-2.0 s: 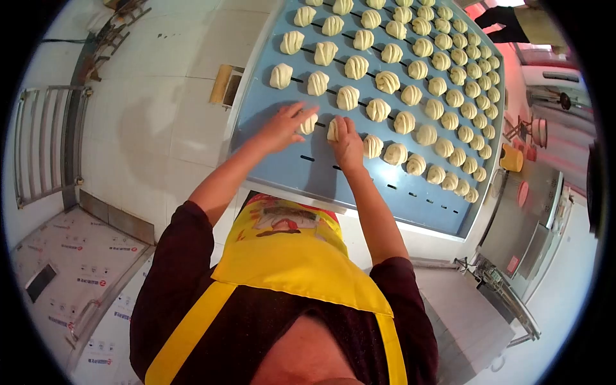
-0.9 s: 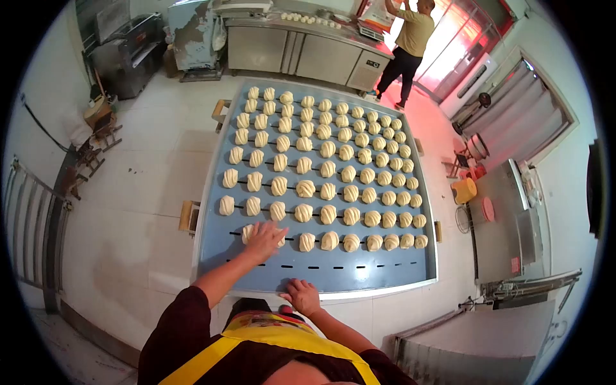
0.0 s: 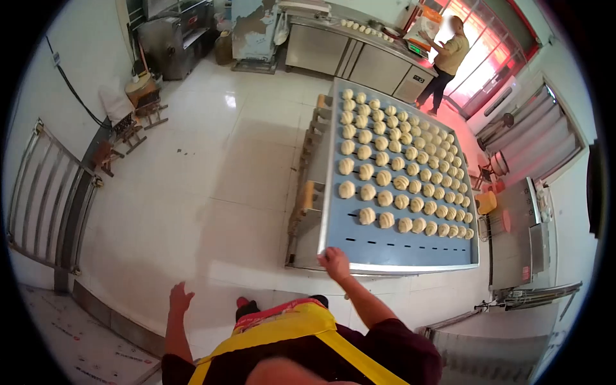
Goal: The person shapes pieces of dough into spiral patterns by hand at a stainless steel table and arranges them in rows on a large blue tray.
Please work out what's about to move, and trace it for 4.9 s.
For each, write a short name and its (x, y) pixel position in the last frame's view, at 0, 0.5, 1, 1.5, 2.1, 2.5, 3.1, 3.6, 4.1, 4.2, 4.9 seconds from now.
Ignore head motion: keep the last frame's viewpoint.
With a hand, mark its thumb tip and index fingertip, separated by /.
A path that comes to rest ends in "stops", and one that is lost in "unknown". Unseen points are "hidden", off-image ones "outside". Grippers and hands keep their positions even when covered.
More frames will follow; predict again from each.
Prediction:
left hand: (195, 294)/(185, 280) (178, 194)/(174, 181) (152, 164)/(147, 165) (290, 38)/(292, 37) (336, 26)/(335, 24) (344, 24)/(339, 20) (346, 21)/(344, 18) (353, 25)/(352, 22) stops
right hand: (318, 258)/(326, 255) (263, 171)/(268, 161) (221, 93)/(222, 87) (300, 60)/(303, 63) (349, 34)/(353, 36) (367, 36)/(371, 33) (361, 30)/(360, 25) (358, 30)/(357, 25) (360, 27)/(359, 22) (358, 27)/(356, 22) (363, 30)/(360, 26)

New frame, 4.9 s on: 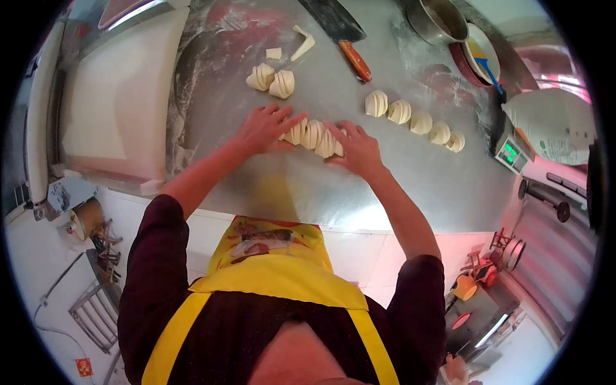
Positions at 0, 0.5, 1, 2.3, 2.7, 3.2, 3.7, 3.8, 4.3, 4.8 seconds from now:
spiral dough bun: hidden (231, 215) (218, 316) (196, 372) (208, 381) outside outside outside outside hidden
spiral dough bun: (257, 189) (243, 233) (213, 323) (192, 374) (205, 383) outside outside outside outside hidden
spiral dough bun: (296, 131) (257, 242) (211, 327) hidden hidden hidden outside outside outside hidden
spiral dough bun: (311, 134) (268, 261) (207, 339) (189, 378) outside outside outside outside outside outside
spiral dough bun: (325, 141) (279, 271) (204, 342) (186, 378) outside outside outside outside outside outside
spiral dough bun: (339, 145) (286, 276) (200, 338) (182, 376) outside outside outside outside outside outside
spiral dough bun: (314, 219) (296, 285) (198, 343) (176, 377) outside outside outside outside outside outside
left hand: (288, 146)/(305, 112) (256, 257)/(267, 246) (208, 340)/(211, 330) (188, 382)/(187, 378) outside outside outside outside outside outside
right hand: (332, 157)/(327, 125) (276, 280)/(273, 251) (200, 344)/(206, 331) (179, 376)/(184, 372) (194, 383)/(199, 381) outside outside outside outside outside

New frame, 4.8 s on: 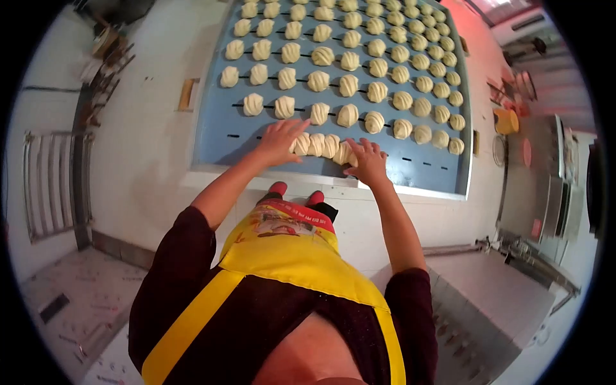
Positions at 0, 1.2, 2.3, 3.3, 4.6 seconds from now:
spiral dough bun: hidden (296, 145) (250, 139) (246, 135) (244, 135)
spiral dough bun: (316, 144) hidden hidden (274, 137) (274, 135)
spiral dough bun: (330, 146) (339, 151) (339, 151) (339, 151) (316, 146)
spiral dough bun: (344, 153) (357, 156) stops
spiral dough bun: (354, 160) (365, 167) stops
left hand: (299, 158)/(309, 121) (226, 111)/(229, 95) (220, 140)/(222, 118) (241, 139)/(243, 125) (277, 149)/(281, 121)
right hand: (351, 171)/(351, 141) (295, 154)/(289, 130) (249, 150)/(241, 127) (273, 149)/(270, 125) (313, 161)/(318, 135)

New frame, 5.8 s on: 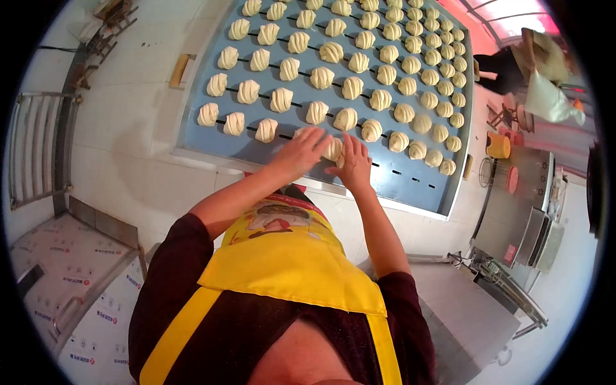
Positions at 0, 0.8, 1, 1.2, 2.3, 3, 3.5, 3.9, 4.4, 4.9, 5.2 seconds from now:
spiral dough bun: (342, 160) (360, 160) (366, 158) stops
left hand: (314, 157)/(331, 137) (332, 164)/(345, 145) (334, 165)/(347, 145) (338, 176)/(352, 155) (291, 168)/(299, 144) (93, 160)/(84, 143) (87, 161)/(87, 163) (98, 72)/(95, 73) outside outside outside
right hand: (334, 168)/(346, 135) (356, 171)/(368, 151) (370, 175)/(386, 159) (388, 183)/(395, 171) (391, 182)/(400, 170) unknown

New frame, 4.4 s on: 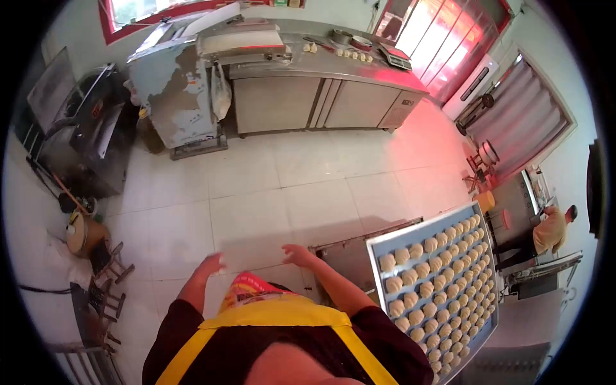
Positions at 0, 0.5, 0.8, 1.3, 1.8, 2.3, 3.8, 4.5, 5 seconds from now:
spiral dough bun: hidden (339, 52) (339, 52) (339, 52) hidden hidden (330, 203) outside outside
spiral dough bun: hidden (347, 53) (347, 53) (347, 53) (347, 53) (346, 52) (330, 217) outside outside
spiral dough bun: hidden (354, 55) (354, 55) (354, 55) (354, 55) (352, 56) (264, 260) outside outside
spiral dough bun: hidden (362, 57) (362, 57) (362, 57) (361, 59) (356, 59) (255, 248) outside outside
left hand: (226, 267)/(222, 253) (284, 131)/(282, 126) (333, 88)/(334, 81) (336, 59)/(333, 52) (343, 55)/(343, 50) (349, 53)/(346, 50) (344, 218)/(324, 229) outside outside
right hand: (282, 265)/(281, 249) (332, 169)/(336, 163) (368, 140)/(368, 139) (366, 69)/(370, 65) (362, 61)/(358, 55) (352, 56)/(352, 53) (252, 265)/(269, 263) outside outside

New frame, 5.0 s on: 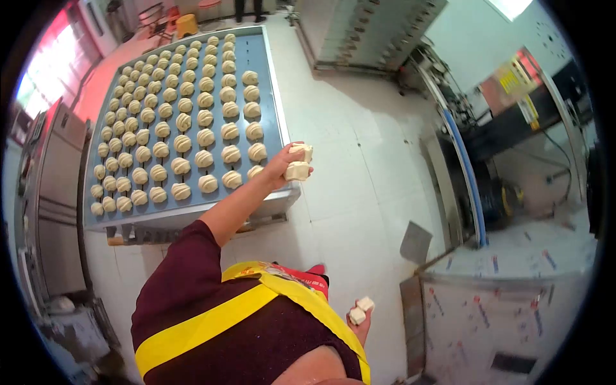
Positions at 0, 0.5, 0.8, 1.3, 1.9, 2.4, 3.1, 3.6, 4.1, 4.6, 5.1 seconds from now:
spiral dough bun: (297, 171) (281, 113) (274, 71) (259, 67) (253, 64) (249, 61) (249, 61) (249, 61) (249, 61) (249, 61) hidden
spiral dough bun: (301, 153) (277, 94) (268, 57) (250, 58) (249, 61) (248, 47) stops
spiral dough bun: (365, 304) (403, 139) (388, 113) (333, 37) hidden hidden (247, 27) (246, 35) (247, 40) (247, 42) (246, 46)
spiral dough bun: (357, 316) (407, 151) (396, 121) (343, 39) (250, 45) (253, 46) (256, 30) (251, 30) (248, 36) stops
left hand: (304, 150)/(304, 145) (288, 95)/(268, 91) (277, 59)/(261, 57) (258, 59)/(243, 59) (256, 63)/(242, 60) (254, 48)/(244, 46) (244, 32)/(237, 39) (252, 40)/(242, 36) (251, 43)/(241, 39) (252, 43)/(241, 39) (232, 55)/(223, 54)
right hand: (371, 307)/(364, 301) (404, 141)/(400, 138) (390, 115)/(385, 112) (336, 37)/(331, 38) (254, 46)/(244, 46) (259, 47)/(246, 45) (264, 27)/(245, 26) (256, 31)/(244, 29) (253, 36)/(241, 35) (252, 39)/(240, 37) (235, 50)/(221, 49)

